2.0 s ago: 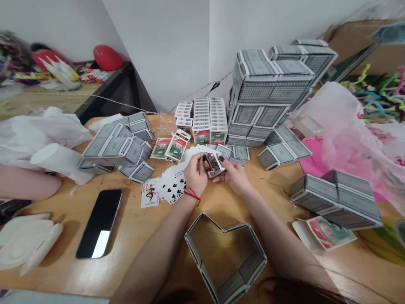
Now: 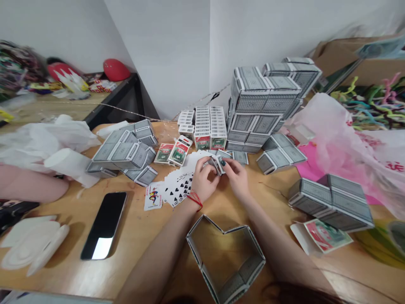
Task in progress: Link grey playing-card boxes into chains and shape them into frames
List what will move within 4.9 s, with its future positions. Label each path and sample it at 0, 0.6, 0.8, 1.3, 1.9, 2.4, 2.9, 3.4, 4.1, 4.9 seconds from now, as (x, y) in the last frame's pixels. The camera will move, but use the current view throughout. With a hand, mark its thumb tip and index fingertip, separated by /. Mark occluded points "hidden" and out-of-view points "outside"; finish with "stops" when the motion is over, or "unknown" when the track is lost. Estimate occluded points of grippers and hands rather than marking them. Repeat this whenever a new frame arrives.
folded grey playing-card link: (213, 163) (215, 164) (214, 165) (214, 165) (216, 166) (220, 165) (220, 163) (221, 161) (222, 166) (218, 165)
left hand: (217, 175)/(216, 175) (215, 175)/(215, 175) (215, 175)/(214, 175) (215, 176)/(215, 178) (218, 177)/(216, 182) (213, 177)/(214, 175) (214, 167)/(214, 158) (218, 171)/(216, 158) (224, 179)/(221, 158) (212, 173)/(218, 158)
right hand: (224, 164)/(221, 161) (221, 166)/(222, 160) (219, 167)/(220, 161) (218, 168)/(217, 163) (219, 168)/(221, 165) (219, 169)/(228, 160) (216, 174)/(227, 157) (224, 166)/(229, 154) (229, 165)/(226, 149) (222, 166)/(221, 159)

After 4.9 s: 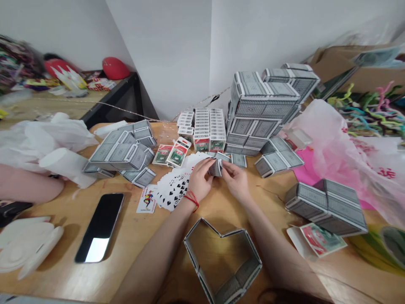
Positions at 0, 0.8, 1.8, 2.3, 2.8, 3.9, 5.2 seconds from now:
folded grey playing-card link: (216, 168) (215, 170) (215, 171) (215, 173) (216, 175) (216, 173) (215, 179)
left hand: (210, 176)/(217, 161) (208, 178)/(216, 161) (214, 180)/(217, 164) (217, 182)/(218, 165) (217, 184)/(220, 167) (217, 178)/(222, 165) (209, 168)/(209, 184)
right hand: (221, 169)/(220, 162) (222, 170)/(220, 168) (220, 169)/(219, 170) (221, 169)/(220, 173) (221, 171)/(221, 176) (217, 173)/(213, 173) (220, 169)/(218, 186)

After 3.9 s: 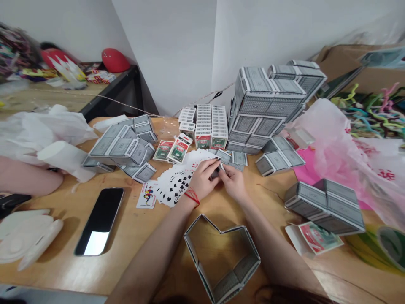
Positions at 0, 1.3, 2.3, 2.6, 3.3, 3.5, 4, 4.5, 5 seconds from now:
folded grey playing-card link: (217, 171) (216, 176) (192, 155) (192, 155) (194, 153) (194, 154) (194, 153) (204, 159) (206, 160)
grey-backed spade playing card: hidden hidden (201, 181) (202, 181) (204, 184) (206, 184) (211, 176) (225, 161) (226, 162)
left hand: (217, 175)/(223, 162) (210, 165)/(210, 181) (190, 156)/(190, 162) (190, 157)/(189, 162) (192, 156)/(191, 162) (192, 156)/(191, 162) (193, 158)/(191, 159) (202, 163)/(199, 149) (205, 165)/(202, 150)
right hand: (218, 170)/(214, 170) (221, 166)/(219, 183) (200, 189)/(200, 176) (198, 190)/(199, 173) (198, 191)/(201, 177) (199, 192)/(203, 181) (218, 170)/(218, 175) (235, 166)/(233, 164) (231, 166)/(233, 157)

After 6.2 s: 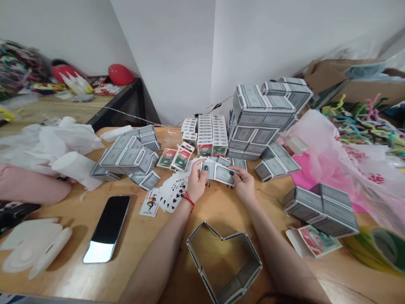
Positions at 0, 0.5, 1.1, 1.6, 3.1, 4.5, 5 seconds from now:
folded grey playing-card link: (208, 170) (208, 173) (210, 174) (215, 177) (215, 179) (219, 179) (214, 174)
left hand: (207, 169)/(205, 162) (208, 171)/(208, 166) (207, 172)/(208, 167) (211, 174)/(213, 169) (205, 172)/(209, 170) (224, 188)/(221, 171) (218, 176)/(213, 166)
right hand: (233, 173)/(228, 169) (230, 174)/(226, 171) (230, 174)/(225, 172) (229, 174)/(224, 173) (228, 174)/(223, 172) (230, 169)/(231, 178) (242, 168)/(240, 167)

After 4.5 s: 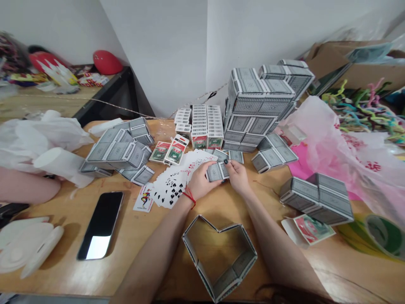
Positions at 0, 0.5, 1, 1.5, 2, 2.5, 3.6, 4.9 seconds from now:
folded grey playing-card link: (214, 172) (209, 167) (208, 166) (204, 164) (203, 162) (203, 162) (207, 167) (205, 168)
grey-backed spade playing card: (223, 171) (221, 168) (221, 167) (215, 159) (214, 156) (214, 156) (217, 164) (211, 168)
folded grey playing-card square: (236, 156) (236, 156) (235, 156) (235, 154) (229, 157) (230, 157) (232, 163) (219, 167)
left hand: (220, 181)/(216, 163) (213, 169)/(207, 158) (212, 169)/(207, 158) (206, 164)/(202, 158) (204, 163)/(200, 156) (206, 163)/(201, 156) (203, 165)/(206, 161) (201, 163)/(203, 161)
right hand: (226, 162)/(226, 170) (238, 160)/(236, 159) (233, 163)/(233, 162) (237, 160)/(238, 156) (229, 161)/(236, 148) (229, 161)/(238, 151) (228, 163)/(236, 155) (217, 166)/(222, 160)

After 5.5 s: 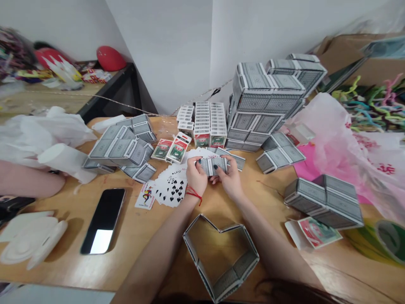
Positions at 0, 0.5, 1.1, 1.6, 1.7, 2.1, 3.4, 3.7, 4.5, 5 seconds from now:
folded grey playing-card link: (206, 166) (207, 167) (214, 168) (216, 170) (216, 170) (217, 170) (224, 176) (223, 175) (211, 167) (200, 164)
folded grey playing-card square: (220, 165) (219, 167) (226, 159) (227, 160) (227, 160) (228, 161) (238, 169) (236, 168) (224, 162) (215, 158)
left hand: (199, 164)/(200, 159) (199, 164)/(201, 159) (221, 174)/(216, 158) (222, 174)/(216, 160) (222, 174)/(215, 160) (222, 175)/(217, 161) (230, 184)/(224, 168) (228, 183)/(223, 168) (218, 173)/(213, 157) (206, 165)/(195, 152)
right hand: (216, 167)/(223, 159) (216, 168)/(223, 161) (225, 162)/(227, 164) (225, 162)/(229, 166) (226, 162)/(230, 166) (226, 162)/(231, 167) (247, 155)/(242, 160) (243, 156)/(240, 160) (231, 158)/(227, 156) (232, 162)/(233, 154)

